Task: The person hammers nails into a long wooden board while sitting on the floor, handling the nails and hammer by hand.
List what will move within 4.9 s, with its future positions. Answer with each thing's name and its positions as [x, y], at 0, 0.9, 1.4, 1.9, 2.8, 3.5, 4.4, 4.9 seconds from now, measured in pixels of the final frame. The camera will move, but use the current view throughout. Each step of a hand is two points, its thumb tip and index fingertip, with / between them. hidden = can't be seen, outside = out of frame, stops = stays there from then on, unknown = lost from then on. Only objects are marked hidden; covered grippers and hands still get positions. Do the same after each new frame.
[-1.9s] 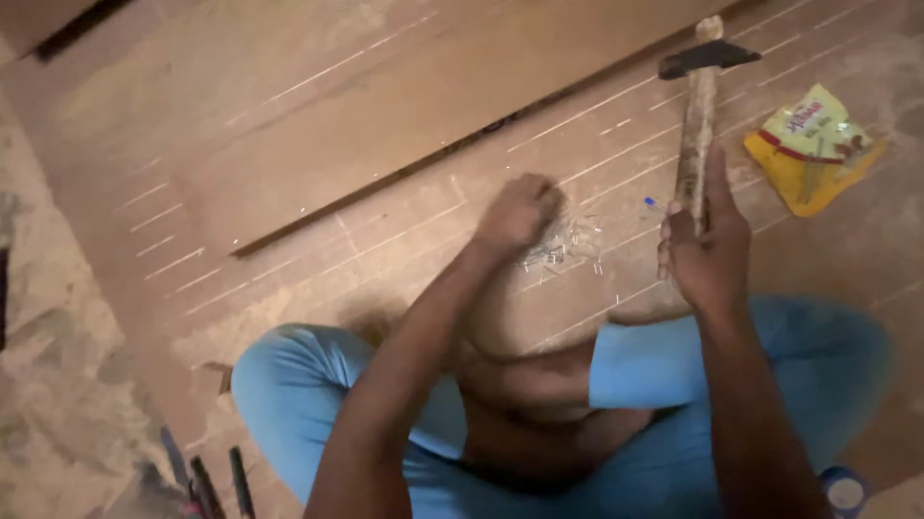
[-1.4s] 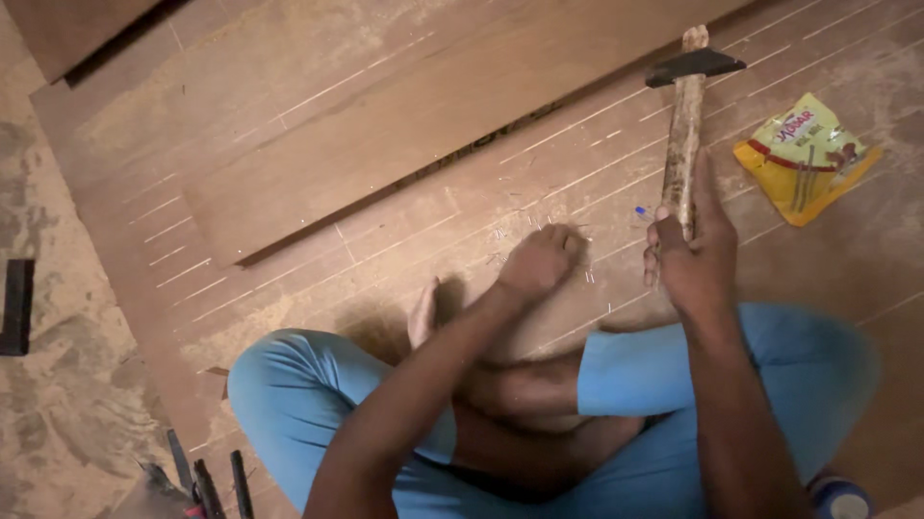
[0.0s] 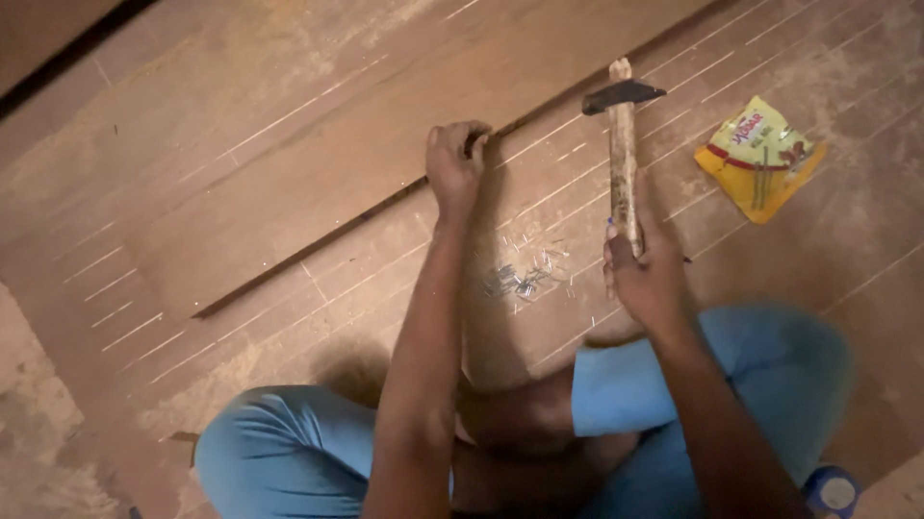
wooden-handled hammer: [622, 156] [551, 137] [530, 144] [531, 145] [543, 137] [524, 131] [520, 154] [564, 121]
left hand: [483, 136]/[483, 128] [489, 126]/[492, 117] [492, 126]/[477, 106] [495, 126]/[475, 97] [461, 184]/[434, 98] [459, 173]/[421, 102] stops
right hand: [609, 234]/[640, 173] [562, 215]/[575, 150] [547, 220]/[554, 155] [547, 219]/[553, 155] [555, 229]/[565, 169] [545, 208]/[538, 142] [574, 210]/[539, 164] [580, 210]/[577, 170]

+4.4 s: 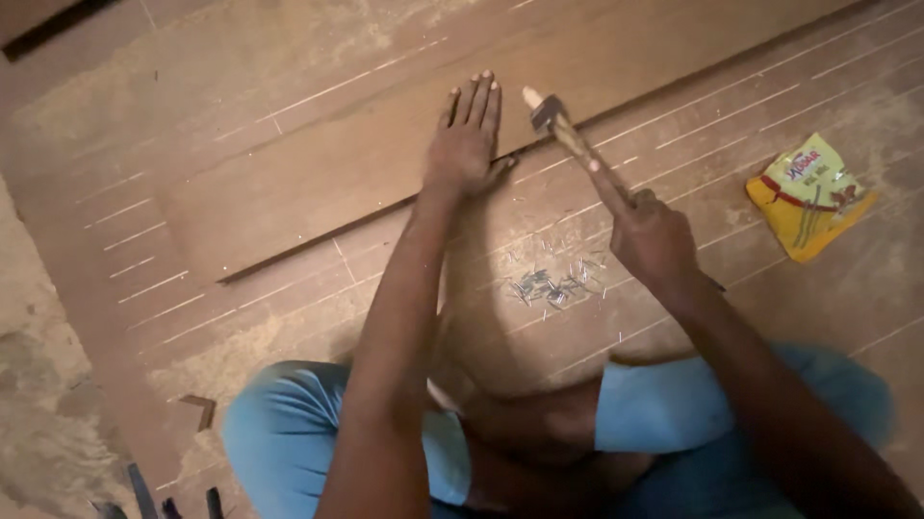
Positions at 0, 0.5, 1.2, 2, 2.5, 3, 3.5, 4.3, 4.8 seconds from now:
wooden-handled hammer: [580, 150] [636, 122] [624, 114] [697, 161] [732, 183] [721, 196] [722, 197] [723, 195] [715, 199]
small steel nail: hidden hidden hidden hidden hidden hidden hidden [549, 194] [541, 168]
left hand: [517, 157]/[492, 80] [513, 157]/[488, 83] [509, 155]/[488, 73] [515, 138]/[500, 92] [574, 250]/[567, 239] [603, 299]/[604, 281] [599, 273]/[591, 270] [541, 191]/[554, 186] [556, 183]/[549, 175]
right hand: [626, 214]/[599, 162] [635, 215]/[643, 174] [639, 200]/[637, 138] [694, 243]/[725, 183] [706, 249]/[747, 192] [699, 258]/[733, 197] stops

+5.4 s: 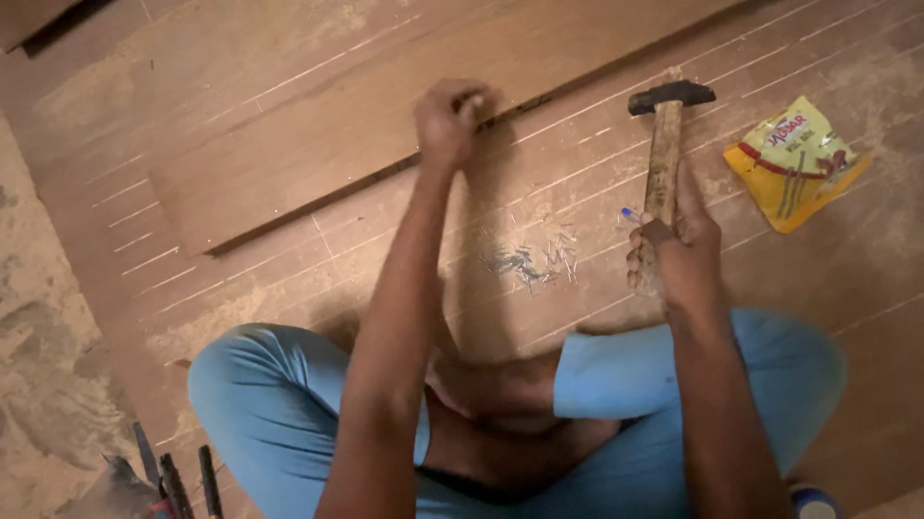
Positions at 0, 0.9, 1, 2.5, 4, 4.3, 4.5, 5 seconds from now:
wooden-handled hammer: [664, 160] [599, 105] [526, 85] [528, 62] [489, 93] [543, 61] [507, 97] [563, 113]
small steel nail: [479, 99] [464, 76] [464, 83] hidden hidden hidden hidden hidden
left hand: [474, 102]/[478, 90] [463, 82]/[446, 48] [465, 84]/[440, 44] [423, 84]/[399, 36] [418, 83]/[399, 45] [422, 90]/[399, 43] [415, 86]/[400, 52] [430, 69]/[418, 46]
right hand: [644, 222]/[681, 162] [587, 209]/[624, 131] [537, 177]/[549, 94] [535, 155]/[527, 83] [529, 163]/[507, 93] [530, 158]/[514, 86] [536, 141]/[534, 68] [584, 193]/[593, 125]

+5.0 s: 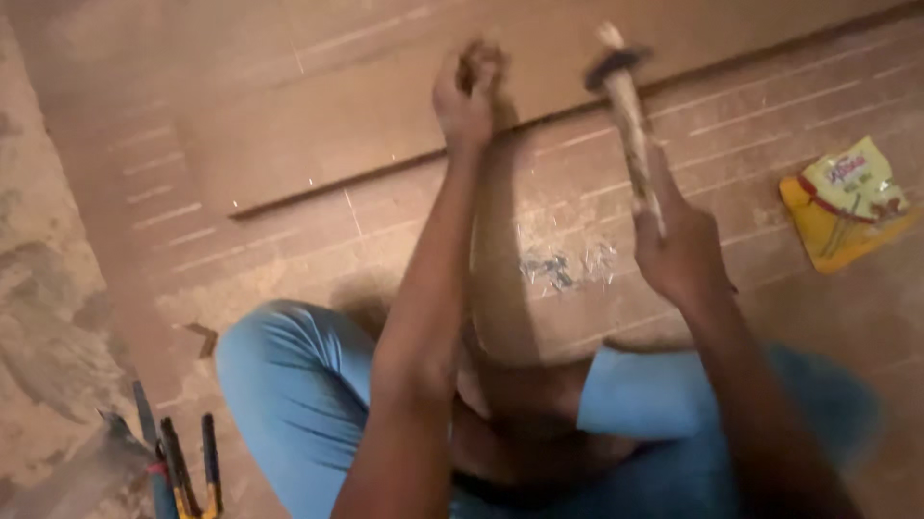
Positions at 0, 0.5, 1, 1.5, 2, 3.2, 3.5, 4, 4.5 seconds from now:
wooden-handled hammer: [631, 127] [697, 134] [712, 133] [688, 139] [557, 68] [590, 36] [566, 42] [616, 36] [557, 68]
left hand: [488, 63]/[479, 38] [556, 167]/[549, 160] [541, 149]/[545, 163] [506, 39]/[504, 34] [504, 50]/[481, 7] [469, 36]/outside [461, 60]/[439, 4] [462, 45]/[448, 3] [455, 49]/[443, 6]
right hand: [641, 211]/[662, 144] [677, 206]/[718, 140] [685, 201]/[729, 142] [667, 205]/[708, 144] [575, 143]/[581, 66] [597, 109]/[614, 34] [590, 113]/[591, 36] [580, 139]/[577, 70] [580, 139]/[572, 61]

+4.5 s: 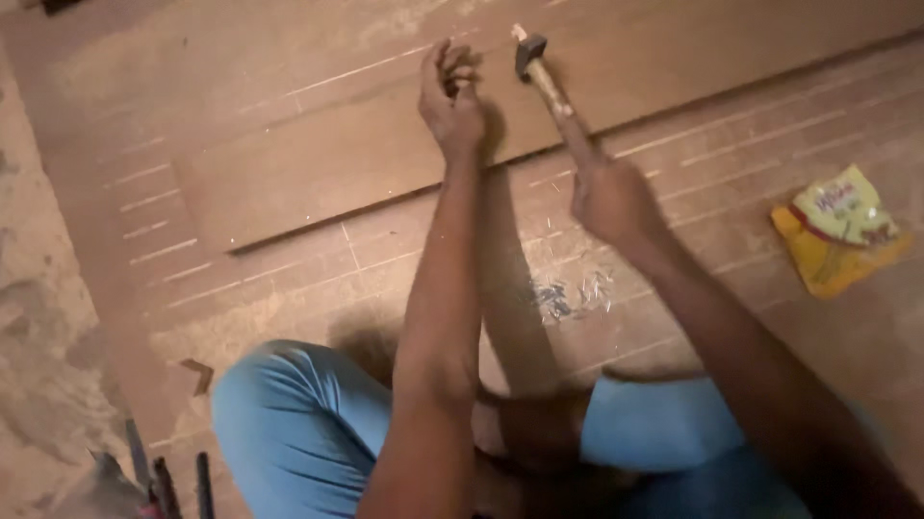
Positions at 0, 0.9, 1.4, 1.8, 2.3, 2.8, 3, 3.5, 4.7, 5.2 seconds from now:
wooden-handled hammer: [559, 107] [754, 196] [758, 205] [776, 213] [753, 201] [775, 210] [774, 210] [761, 210] [761, 218] [760, 218]
long wooden board: [534, 95] [551, 113] [569, 115] [512, 132] [439, 166] stops
left hand: [460, 85]/[450, 45] [506, 170]/[504, 49] [502, 191]/[512, 68] [385, 232]/[397, 117] [477, 279]/[492, 247] [590, 295]/[585, 264] [577, 302]/[578, 282] [592, 322]/[591, 304] [511, 221]/[516, 205] [496, 216]/[502, 205]
right hand: [581, 173]/[573, 101] [717, 259]/[767, 209] [721, 261]/[764, 215] [752, 258]/[787, 215] [728, 252]/[767, 199] [743, 254]/[792, 198] [736, 256]/[789, 201] [732, 252]/[777, 203] stops

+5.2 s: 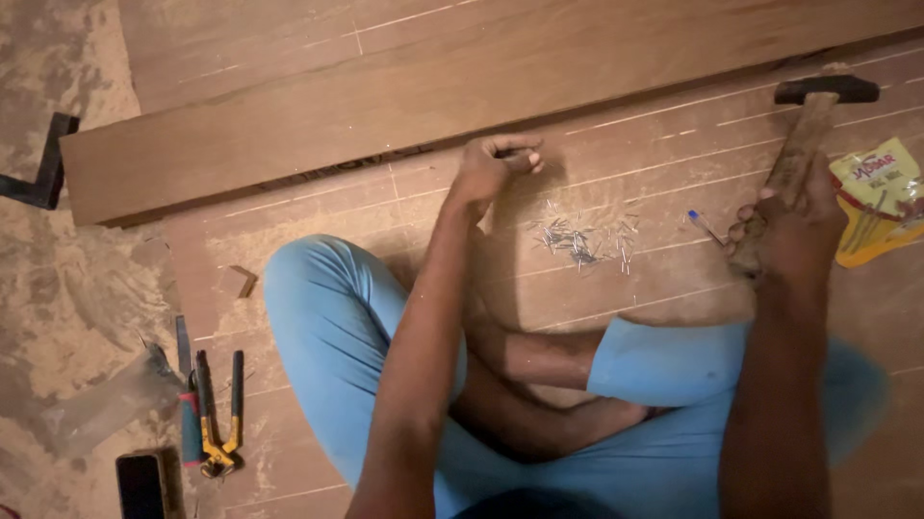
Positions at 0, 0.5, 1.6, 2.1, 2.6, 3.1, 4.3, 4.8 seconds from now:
wooden-handled hammer: [795, 159] [760, 152] [493, 142] [502, 137] [495, 145] [488, 135] [511, 140] [716, 136]
small steel nail: [537, 154] [466, 120] [465, 121] [465, 125] hidden hidden hidden hidden
left hand: [530, 152]/[536, 143] [462, 124]/[462, 114] [463, 124]/[438, 92] [456, 124]/[432, 90] [406, 68]/[385, 37] [402, 62]/[380, 29] [399, 66]/[383, 22] [598, 208]/[594, 197]
right hand: [757, 196]/[812, 145] [727, 209]/[780, 145] [520, 202]/[502, 142] [527, 194]/[518, 132] [519, 194]/[509, 132] [520, 187]/[496, 134] [532, 196]/[524, 154] [688, 211]/[735, 156]

